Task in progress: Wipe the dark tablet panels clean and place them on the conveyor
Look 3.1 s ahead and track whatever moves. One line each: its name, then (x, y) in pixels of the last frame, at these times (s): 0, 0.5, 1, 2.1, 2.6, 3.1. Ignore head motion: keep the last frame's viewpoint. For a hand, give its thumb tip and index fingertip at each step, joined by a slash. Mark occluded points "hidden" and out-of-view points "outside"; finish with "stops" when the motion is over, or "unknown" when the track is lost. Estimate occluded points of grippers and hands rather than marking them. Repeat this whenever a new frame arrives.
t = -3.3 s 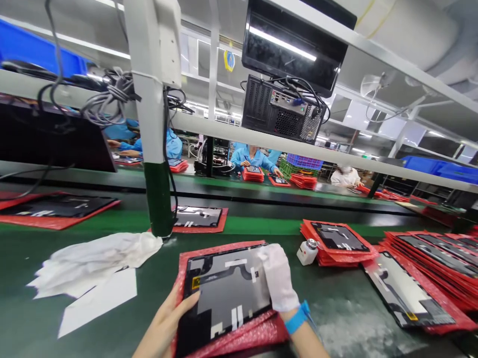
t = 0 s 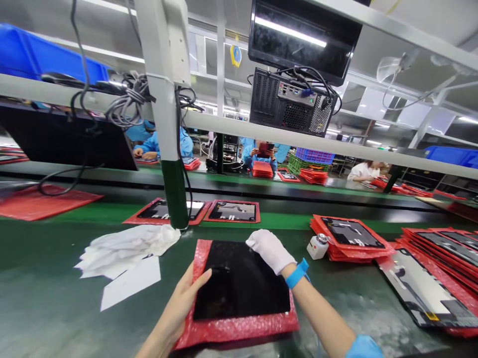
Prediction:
white wiping cloth: (255, 241) (274, 229) (255, 260) (276, 300) hidden hidden
dark tablet panel: (233, 211) (233, 211) (233, 211) (233, 211) (233, 211) (227, 193)
red bubble-wrap sleeve: (233, 222) (233, 222) (233, 222) (233, 222) (233, 222) (233, 205)
dark tablet panel: (240, 280) (240, 287) (239, 295) (242, 288) (263, 208) (259, 207)
red bubble-wrap sleeve: (240, 326) (241, 293) (240, 337) (241, 332) (264, 223) (259, 217)
left hand: (213, 266)/(211, 252) (215, 270)/(219, 261) (220, 279)/(217, 260) (222, 272)/(215, 253) (250, 198)/(249, 195) (234, 202)/(232, 203)
right hand: (252, 238)/(253, 246) (273, 229)/(274, 235) (251, 265)/(238, 262) (276, 299)/(270, 299) unknown

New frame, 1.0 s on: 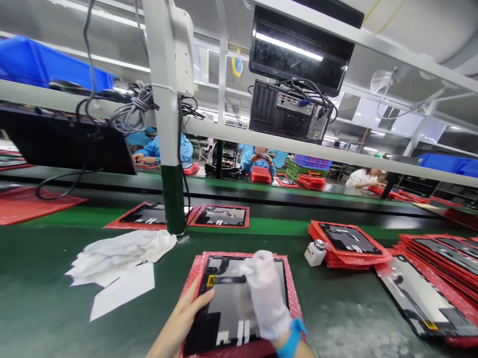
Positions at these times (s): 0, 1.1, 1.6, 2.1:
white wiping cloth: (252, 266) (273, 309) hidden hidden
dark tablet panel: (222, 216) (222, 216) (222, 216) (218, 204)
red bubble-wrap sleeve: (222, 226) (222, 226) (222, 226) (227, 215)
dark tablet panel: (235, 303) (238, 296) (261, 214) (257, 213)
red bubble-wrap sleeve: (235, 349) (237, 343) (262, 229) (257, 222)
left hand: (216, 286)/(213, 267) (218, 279)/(211, 260) (248, 203)/(247, 201) (233, 207)/(230, 208)
right hand: (248, 272)/(235, 269) (273, 309)/(267, 309) unknown

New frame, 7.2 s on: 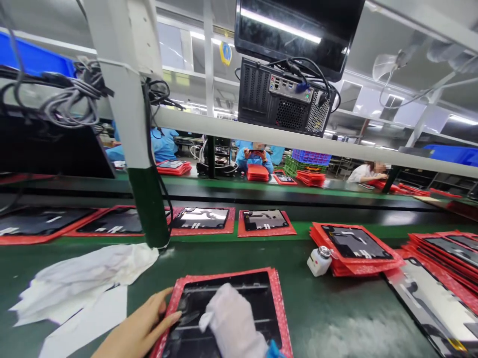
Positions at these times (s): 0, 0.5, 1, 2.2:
white wiping cloth: (215, 310) (232, 308) (248, 305) (278, 322)
dark tablet panel: (265, 220) (261, 218) (257, 217) (242, 222)
red bubble-wrap sleeve: (267, 232) (264, 231) (260, 229) (242, 234)
dark tablet panel: (224, 318) (235, 302) stops
left hand: (174, 301)/(173, 288) (259, 232)/(259, 227) (260, 228)/(261, 221) (168, 317)/(169, 326)

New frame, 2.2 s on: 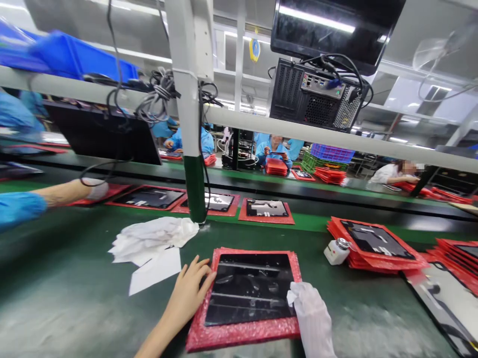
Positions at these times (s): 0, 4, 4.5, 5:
white wiping cloth: (297, 293) hidden hidden (279, 287)
dark tablet panel: (250, 287) (286, 209) stops
red bubble-wrap sleeve: (243, 331) (289, 219) (283, 219) (283, 219)
dark tablet panel: hidden (268, 272) (244, 291) (247, 293)
red bubble-wrap sleeve: hidden (291, 272) (297, 294) (301, 300)
left hand: (212, 273)/(211, 280) (277, 192)/(274, 191) (217, 283)/(211, 278) (225, 276)/(213, 291)

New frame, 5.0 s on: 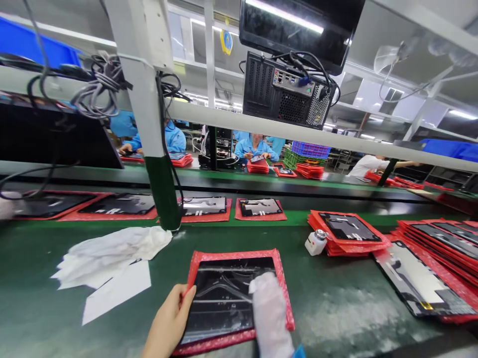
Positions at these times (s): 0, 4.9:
dark tablet panel: (228, 296) (200, 206)
red bubble-wrap sleeve: (284, 293) (202, 218)
left hand: (200, 283)/(187, 301) (197, 275)/(192, 283)

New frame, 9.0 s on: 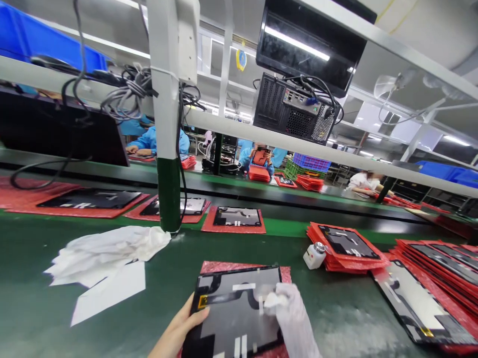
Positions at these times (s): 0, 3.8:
dark tablet panel: (235, 311) (267, 212)
stack of panels in red sleeves: (347, 248) (360, 224)
left hand: (212, 303)/(209, 280) (341, 217)/(338, 213)

